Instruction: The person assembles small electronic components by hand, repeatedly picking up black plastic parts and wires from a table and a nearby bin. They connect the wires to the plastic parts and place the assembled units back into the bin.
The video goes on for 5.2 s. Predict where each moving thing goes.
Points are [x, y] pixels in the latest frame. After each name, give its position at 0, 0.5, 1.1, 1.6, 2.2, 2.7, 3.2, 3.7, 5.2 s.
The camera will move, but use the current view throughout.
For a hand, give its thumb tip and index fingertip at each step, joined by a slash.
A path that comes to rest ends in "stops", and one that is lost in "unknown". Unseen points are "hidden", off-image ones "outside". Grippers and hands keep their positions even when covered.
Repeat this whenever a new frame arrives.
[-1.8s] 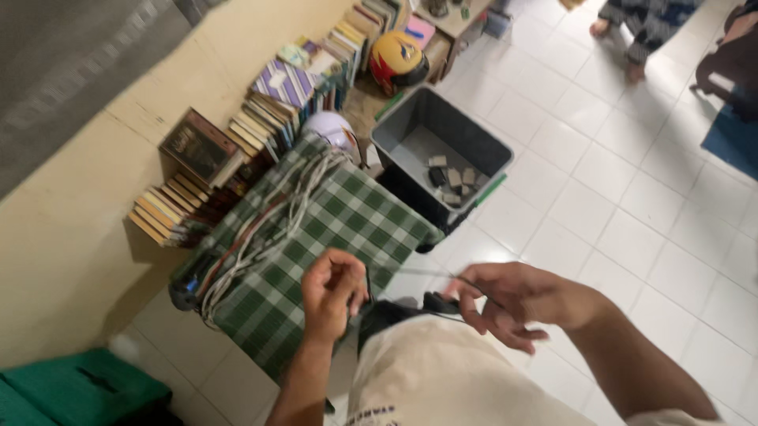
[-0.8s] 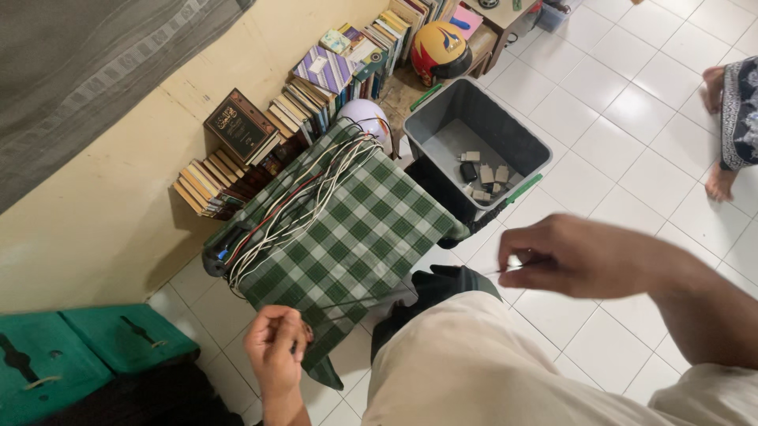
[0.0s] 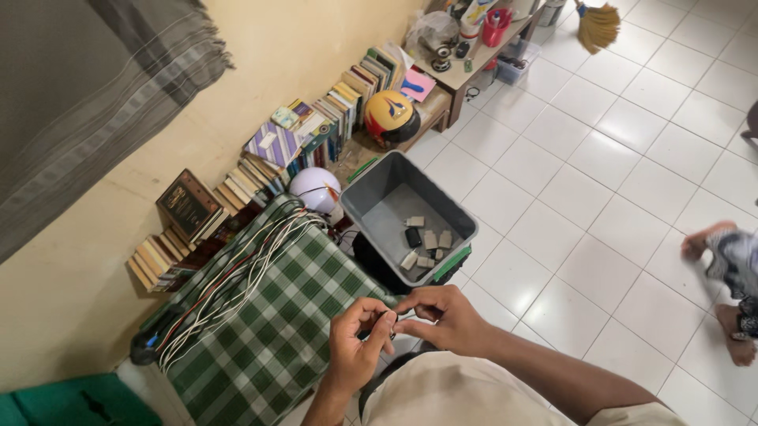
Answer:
tangled black wired earphones: [392, 325] [398, 328] [374, 335] [369, 327] [367, 319] [379, 311] [386, 321] [371, 299] outside
left hand: [390, 315]/[389, 318] [403, 321]/[400, 333] [372, 327]/[375, 331] [370, 329]/[368, 327] [367, 323]/[364, 317] [376, 309]/[373, 310] [380, 319]/[380, 320] [364, 307]/[362, 308] outside
right hand: [400, 329]/[398, 317] [410, 323]/[416, 311] [385, 337]/[383, 336] [371, 334]/[375, 320] [367, 327]/[371, 321] [380, 309]/[398, 308] [396, 327]/[403, 313] [389, 285]/[381, 276] [386, 320]/[355, 352]

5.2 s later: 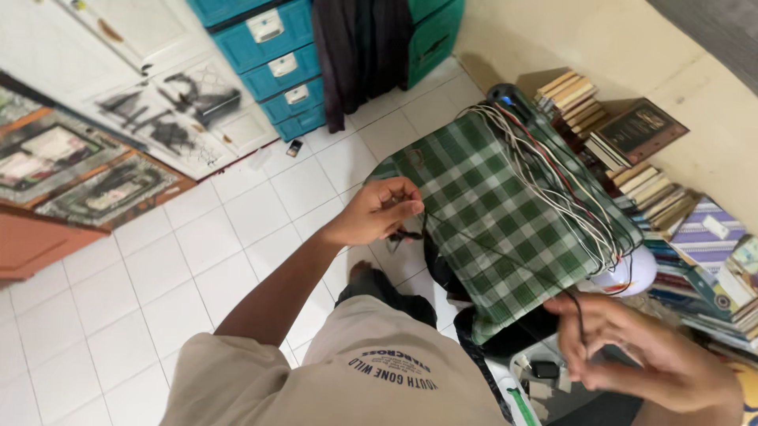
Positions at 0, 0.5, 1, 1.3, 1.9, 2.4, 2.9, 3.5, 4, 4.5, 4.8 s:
tangled black wired earphones: [424, 220] [367, 182] [305, 167] [326, 169] [353, 172] [412, 205] [426, 238] [394, 225] [346, 206] [357, 210] [383, 179]
left hand: [417, 201]/[415, 206] [342, 160]/[344, 163] [301, 162]/[309, 163] [303, 158]/[310, 164] [349, 167]/[355, 171] [401, 203]/[410, 206] [422, 245]/[422, 239] [394, 225]/[399, 213] [341, 207]/[344, 204] [370, 210]/[371, 203] [401, 178]/[402, 174]
right hand: [566, 363]/[534, 310] [550, 260]/[558, 235] [356, 209]/[364, 167] [335, 186]/[336, 177] [361, 179]/[360, 176] [405, 214]/[408, 215] [419, 238]/[423, 236] [407, 236]/[409, 236] [338, 222]/[357, 217] [362, 273]/[360, 267] [348, 282]/[371, 258]

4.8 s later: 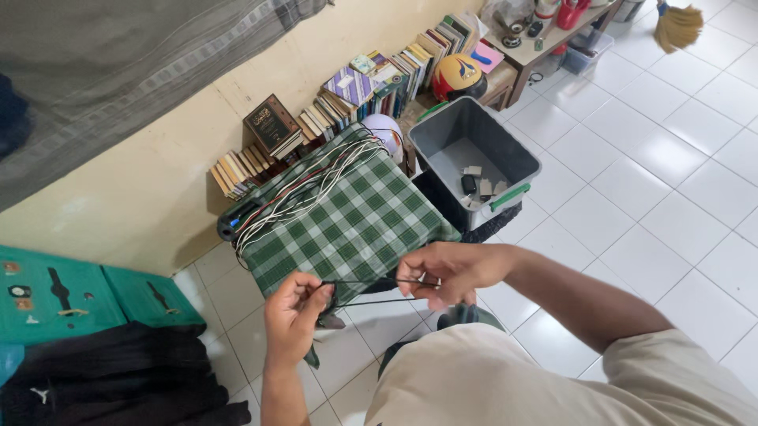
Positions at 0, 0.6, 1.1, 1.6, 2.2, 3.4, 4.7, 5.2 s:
tangled black wired earphones: [336, 296] [275, 304] [233, 337] [293, 297] [293, 288] [315, 297] [354, 287] [363, 297]
left hand: [330, 288]/[325, 288] [270, 297]/[268, 305] [231, 326]/[231, 334] [274, 294]/[277, 298] [264, 292]/[265, 299] [289, 297]/[298, 303] [352, 290]/[349, 287] [370, 294]/[365, 285]
right hand: [438, 294]/[412, 286] [409, 254]/[394, 250] [408, 173]/[408, 168] [310, 304]/[308, 292] [356, 247]/[360, 242] [325, 293]/[324, 285] [358, 292]/[359, 277] [374, 305]/[374, 293]

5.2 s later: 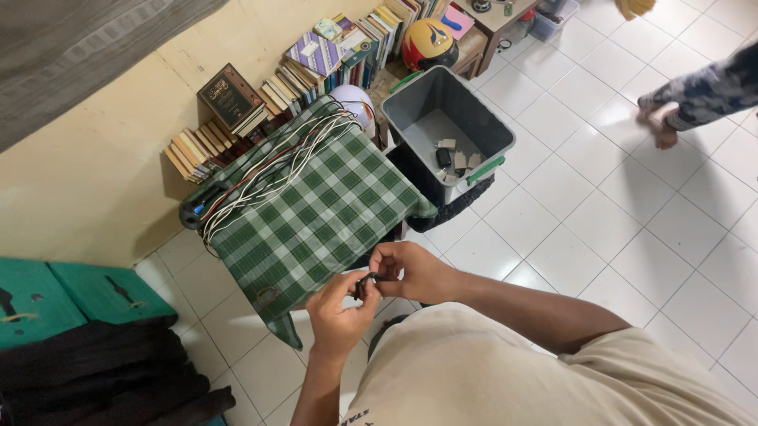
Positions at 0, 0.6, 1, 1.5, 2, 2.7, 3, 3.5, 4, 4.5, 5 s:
tangled black wired earphones: [364, 284] [457, 285] [514, 272] [466, 255] [383, 269] [286, 192] [279, 190] [251, 189] [257, 181] [262, 186] [262, 202]
left hand: [371, 280]/[366, 272] [451, 289]/[447, 287] [485, 272]/[480, 268] [423, 255]/[419, 250] [368, 265]/[363, 265] [282, 185]/[278, 182] [261, 183]/[259, 182] [234, 185]/[237, 188] [240, 179]/[264, 188] [254, 193]/[259, 197] [258, 203]/[255, 200]
right hand: [375, 291]/[374, 278] [474, 291]/[480, 279] [591, 261]/[588, 256] [678, 253]/[617, 248] [588, 208]/[566, 191] [381, 139]/[372, 102] [292, 188]/[292, 180] [261, 191]/[253, 178] [263, 167]/[263, 163] [266, 164]/[257, 156] [277, 203]/[256, 197]

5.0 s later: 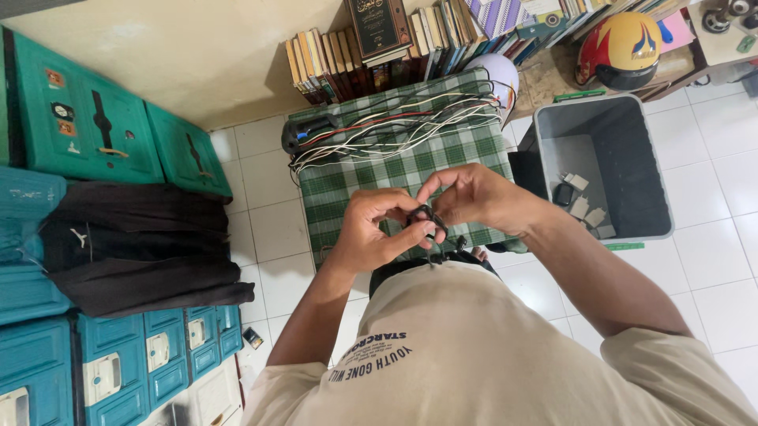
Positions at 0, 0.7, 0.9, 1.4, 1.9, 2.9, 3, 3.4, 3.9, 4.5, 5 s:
tangled black wired earphones: [426, 220] [429, 216] [434, 230] [399, 203] [370, 185] [401, 207] [401, 209] [405, 206] [411, 188] [421, 191] [417, 207]
left hand: [427, 225]/[424, 219] [425, 224]/[418, 213] [420, 230]/[421, 218] [396, 196]/[391, 197] [360, 176]/[359, 179] [386, 205]/[387, 207] [391, 213]/[395, 219] [389, 210]/[399, 224] [397, 191]/[416, 201] [417, 202]/[422, 195] [400, 202]/[412, 203]
right hand: [439, 226]/[418, 206] [443, 215]/[440, 213] [465, 221]/[469, 223] [493, 206]/[501, 201] [593, 215]/[551, 207] [415, 219]/[409, 196] [416, 218]/[410, 197] [416, 215]/[418, 193] [427, 200]/[426, 191] [432, 205]/[437, 192] [435, 215]/[425, 204]

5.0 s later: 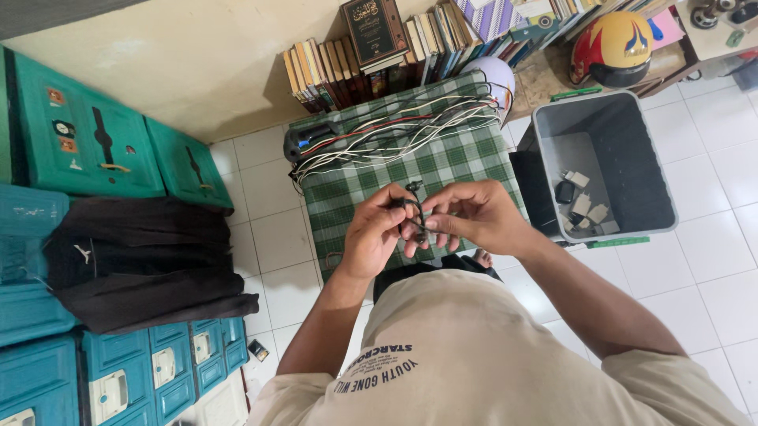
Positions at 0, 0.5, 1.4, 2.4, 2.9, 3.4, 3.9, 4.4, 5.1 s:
tangled black wired earphones: [415, 213] [422, 217] [467, 229] [671, 322] [626, 291] [573, 220] [538, 156] [616, 239] [612, 243]
left hand: [398, 209]/[410, 210] [418, 220]/[425, 220] [457, 229]/[456, 225] [666, 318]/[654, 315] [621, 284]/[612, 283] [566, 212]/[556, 215] [533, 144]/[525, 151] [622, 214]/[606, 221] [599, 230]/[593, 241]
right hand: [433, 220]/[423, 210] [436, 233]/[442, 230] [475, 250]/[486, 248] [716, 336]/[738, 325] [706, 313]/[715, 305] [720, 272]/[712, 274] [751, 287]/outside [616, 262]/[607, 243] [623, 246]/[629, 237]

